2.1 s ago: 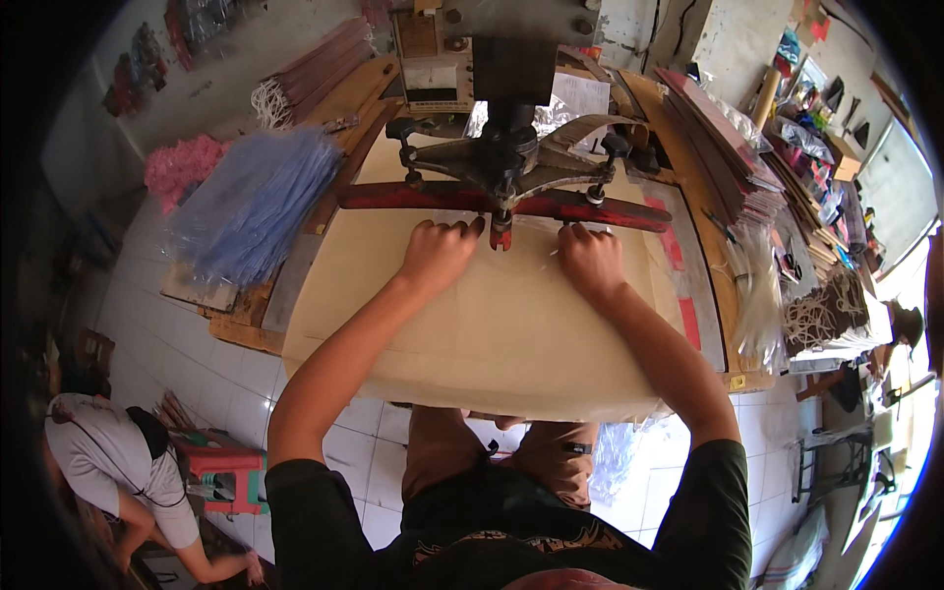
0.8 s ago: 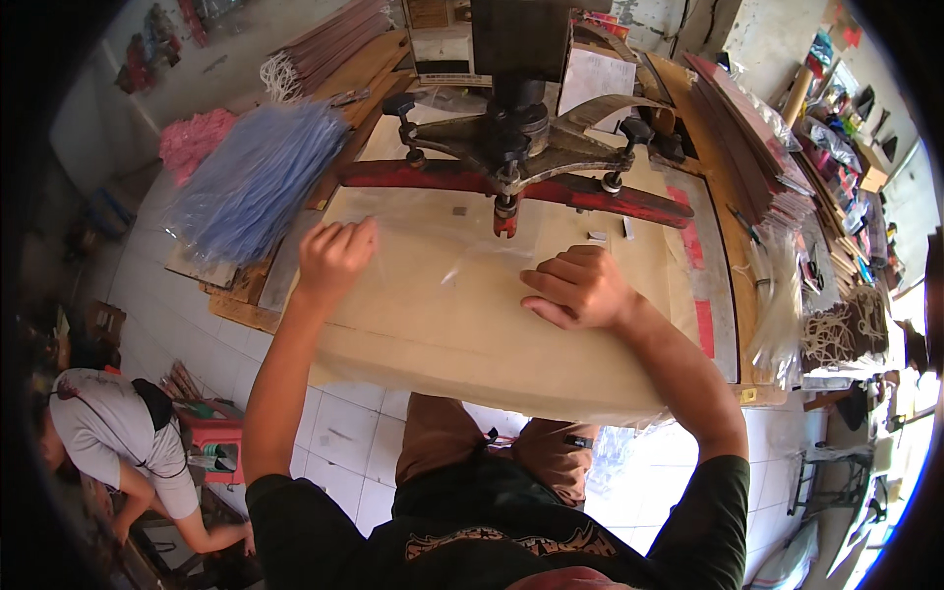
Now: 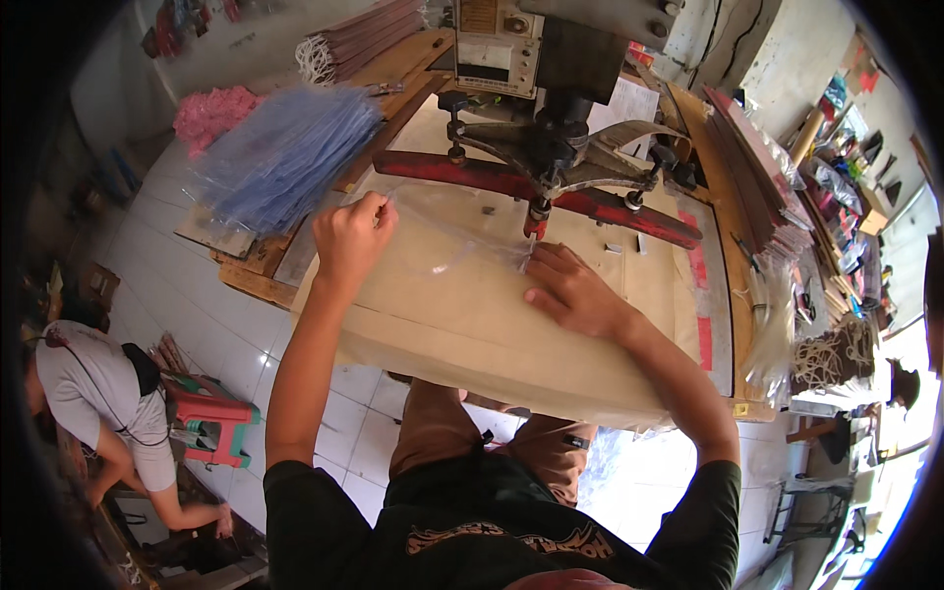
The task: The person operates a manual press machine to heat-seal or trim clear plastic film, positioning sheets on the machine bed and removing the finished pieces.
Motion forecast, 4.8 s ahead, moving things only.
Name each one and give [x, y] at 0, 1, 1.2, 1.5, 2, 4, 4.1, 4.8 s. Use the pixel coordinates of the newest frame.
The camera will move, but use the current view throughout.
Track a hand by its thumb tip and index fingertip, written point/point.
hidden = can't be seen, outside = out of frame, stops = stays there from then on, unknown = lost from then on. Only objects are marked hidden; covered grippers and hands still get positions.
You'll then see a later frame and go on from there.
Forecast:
clear plastic bag with loop handles: [457, 226] [493, 249] [499, 250] [513, 232] [525, 229] [502, 425] [506, 423] [542, 370]
left hand: [387, 201]/[380, 205] [447, 238]/[439, 243] [446, 233]/[444, 231] [459, 211]/[458, 208] [474, 177]/[465, 182] [534, 373]/[533, 369] [536, 373]/[535, 367] [441, 302]/[476, 265]
right hand: [531, 298]/[528, 271] [567, 339]/[584, 282] [566, 338]/[577, 284] [588, 311]/[590, 263] [530, 349]/[534, 318] [574, 355]/[551, 330] [576, 356]/[552, 331] [645, 305]/[637, 276]

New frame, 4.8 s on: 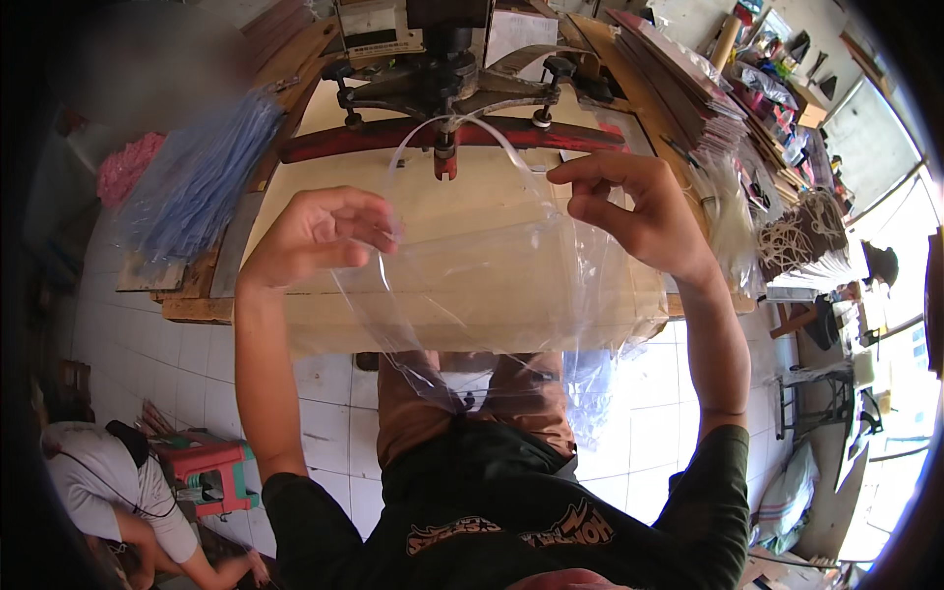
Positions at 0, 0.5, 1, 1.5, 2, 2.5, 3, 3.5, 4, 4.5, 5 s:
clear plastic bag with loop handles: [479, 302] [496, 313] [492, 318] [500, 320] [510, 328] [512, 315] [526, 319] [522, 320] [523, 337] [499, 328] [500, 326]
left hand: [354, 258]/[385, 215] [422, 223]/[427, 194] [429, 243]/[419, 215] [433, 275]/[423, 235] [441, 300]/[433, 268] [425, 296]/[388, 261] [442, 316]/[419, 292] [446, 291]/[437, 286] [445, 306]/[436, 290] [369, 304]/[371, 282] [370, 329]/[370, 295]
right hand: [573, 206]/[555, 178] [587, 218]/[583, 208] [580, 231]/[583, 224] [595, 265]/[583, 218] [615, 320]/[541, 235] [618, 262]/[614, 232] [626, 282]/[633, 262] [627, 290]/[639, 272] [623, 283]/[635, 266] [680, 301]/[632, 267] [631, 329]/[610, 295]

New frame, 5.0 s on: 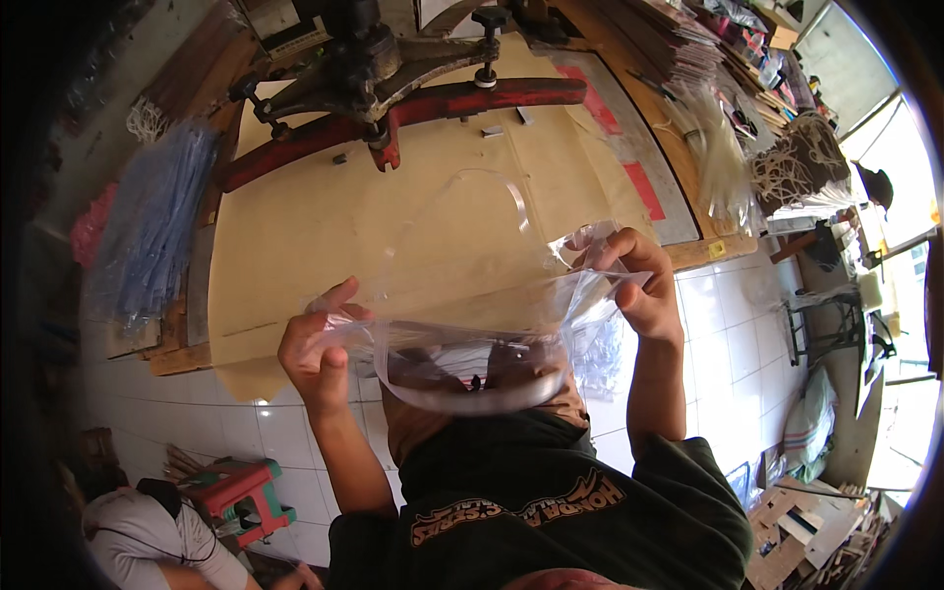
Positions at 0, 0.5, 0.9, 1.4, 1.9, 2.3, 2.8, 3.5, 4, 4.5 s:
clear plastic bag with loop handles: [475, 324] [470, 318] [455, 323] [471, 325] [486, 321] [483, 323] [497, 319] [460, 316] [463, 308] [498, 305]
left hand: [337, 355]/[333, 314] [337, 334]/[329, 327] [324, 338]/[254, 300] [367, 249]/[364, 241] [399, 260]/[396, 253] [392, 266]/[398, 236] [419, 269]/[402, 253] [430, 117]/[441, 133] [400, 149]/[403, 128] [400, 251]/[393, 204]
right hand: [625, 304]/[596, 264] [606, 248]/[602, 243] [619, 252]/[637, 192] [561, 236]/[557, 214] [519, 166]/[528, 185] [500, 141]/[518, 187] [468, 129]/[497, 171] [667, 211]/[564, 173] [572, 194]/[569, 190] [546, 178]/[555, 165]

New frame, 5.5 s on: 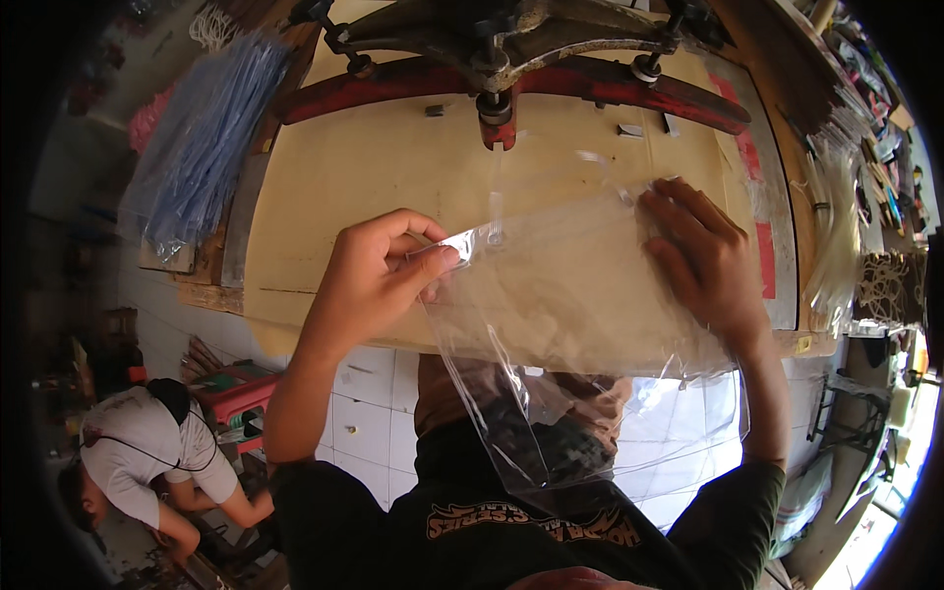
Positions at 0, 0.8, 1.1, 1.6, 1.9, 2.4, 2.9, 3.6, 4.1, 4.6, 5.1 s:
clear plastic bag with loop handles: [575, 332] [554, 333] [562, 334] [564, 325] [557, 323] [550, 332] [584, 380] [553, 423] [534, 434] [528, 436] [570, 421]
left hand: [448, 255]/[444, 244] [445, 223]/[437, 191] [485, 294]/[474, 209] [481, 292]/[473, 203] [481, 295]/[473, 206] [482, 282]/[475, 201] [531, 330]/[511, 214] [507, 289]/[520, 232] [469, 332]/[516, 243] [513, 294]/[567, 180] [511, 326]/[537, 270]
right hand: [659, 243]/[657, 202] [654, 259]/[653, 209] [656, 263]/[650, 208] [659, 255]/[650, 205] [661, 245]/[650, 211] [585, 183]/[598, 126] [690, 213]/[691, 210] [638, 232]/[617, 167] [626, 282]/[585, 190] [592, 291]/[570, 216] [693, 268]/[670, 241]

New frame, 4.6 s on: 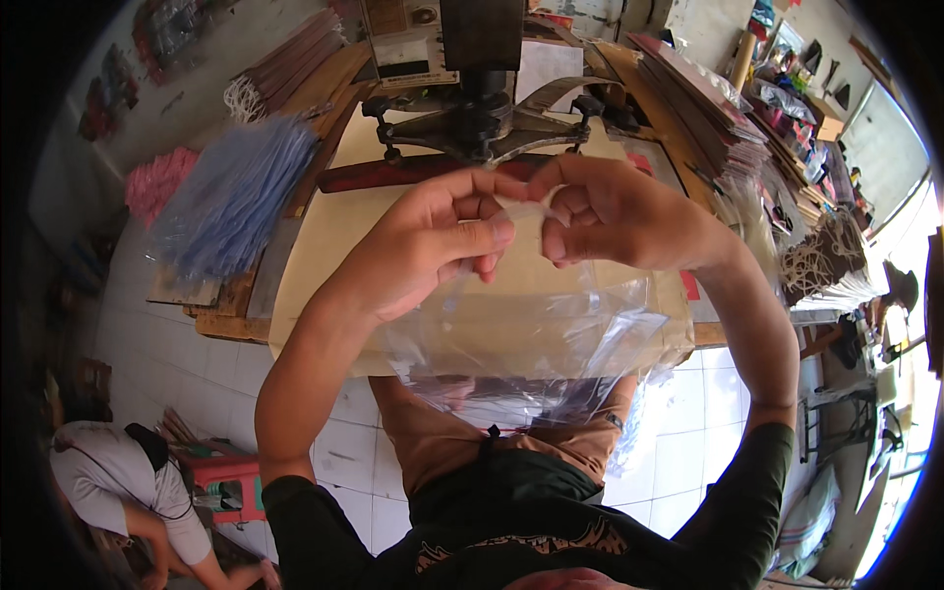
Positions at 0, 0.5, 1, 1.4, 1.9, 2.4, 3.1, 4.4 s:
clear plastic bag with loop handles: [524, 351] [549, 352] [570, 347] [540, 366] [519, 374] [556, 357] [545, 359] [553, 371]
left hand: [510, 235]/[527, 202] [504, 294]/[516, 267] [537, 290]/[542, 290] [558, 266]/[561, 282] [555, 278]/[561, 302] [522, 259]/[528, 282] [540, 229]/[535, 277] [568, 237]/[564, 274]
right hand: [544, 243]/[530, 222] [591, 228]/[581, 224] [597, 236]/[574, 226] [612, 232]/[579, 216] [624, 260]/[612, 272] [595, 251]/[570, 264] [587, 321]/[576, 286] [596, 257]/[578, 288]

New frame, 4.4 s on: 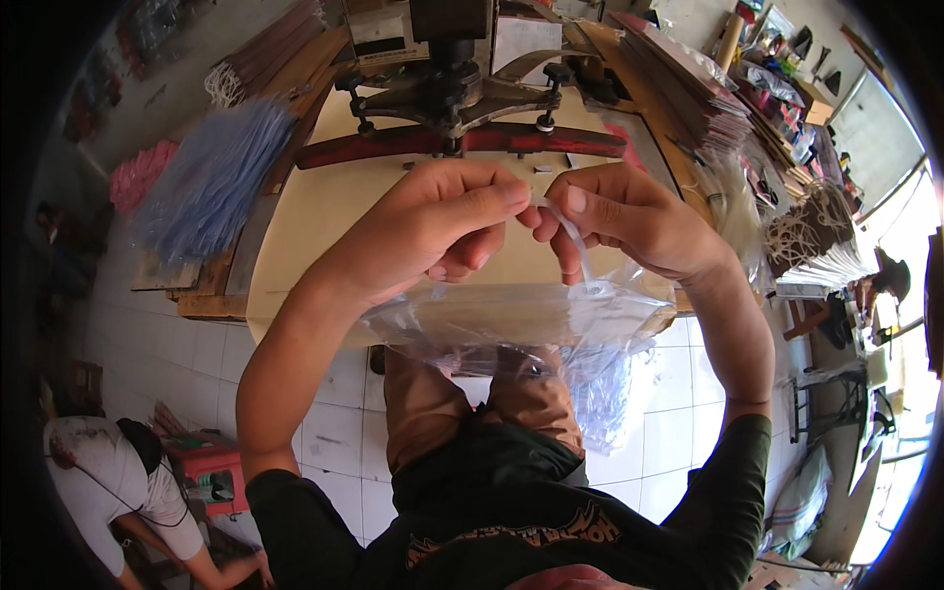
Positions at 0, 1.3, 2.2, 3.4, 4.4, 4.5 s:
clear plastic bag with loop handles: [516, 324] [533, 323] [643, 310] [629, 404] hidden hidden
left hand: [525, 182]/[526, 223] [558, 217]/[554, 241] [684, 227]/[661, 264] [502, 278]/[504, 271] [492, 284]/[493, 274] [490, 284]/[492, 273]
right hand: [556, 202]/[541, 239] [581, 202]/[565, 211] [566, 388]/[556, 389] [682, 395]/[684, 391] [564, 445]/[565, 442] [579, 439]/[580, 437]

